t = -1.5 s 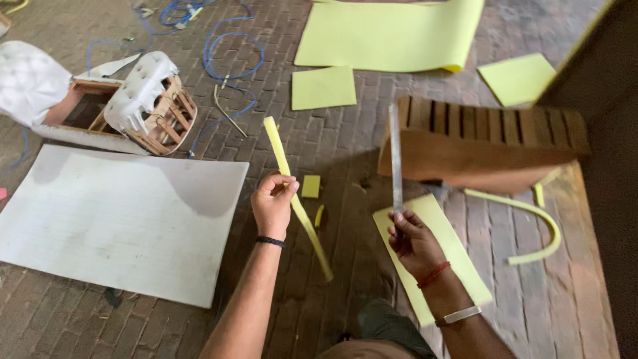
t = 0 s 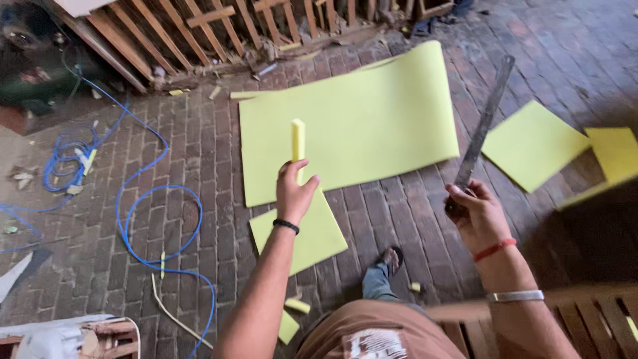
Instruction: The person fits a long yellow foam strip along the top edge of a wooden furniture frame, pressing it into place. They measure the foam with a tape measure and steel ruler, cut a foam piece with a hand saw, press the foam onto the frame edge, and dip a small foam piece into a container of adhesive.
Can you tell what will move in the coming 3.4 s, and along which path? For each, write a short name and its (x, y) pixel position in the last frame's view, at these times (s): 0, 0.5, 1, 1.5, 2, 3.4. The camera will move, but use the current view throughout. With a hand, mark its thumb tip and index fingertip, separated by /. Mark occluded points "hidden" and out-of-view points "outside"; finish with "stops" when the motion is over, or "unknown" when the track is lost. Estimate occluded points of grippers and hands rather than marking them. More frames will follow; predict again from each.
long yellow foam strip: (300, 177) (342, 116) (438, 18) outside outside outside
flat steel hand saw blade: (481, 135) (519, 76) (607, 16) outside outside outside
left hand: (316, 178)/(304, 163) (376, 96)/(367, 83) (446, 15)/(444, 7) outside outside outside
right hand: (454, 190)/(461, 186) (495, 119)/(499, 116) (581, 54)/(580, 55) outside outside outside

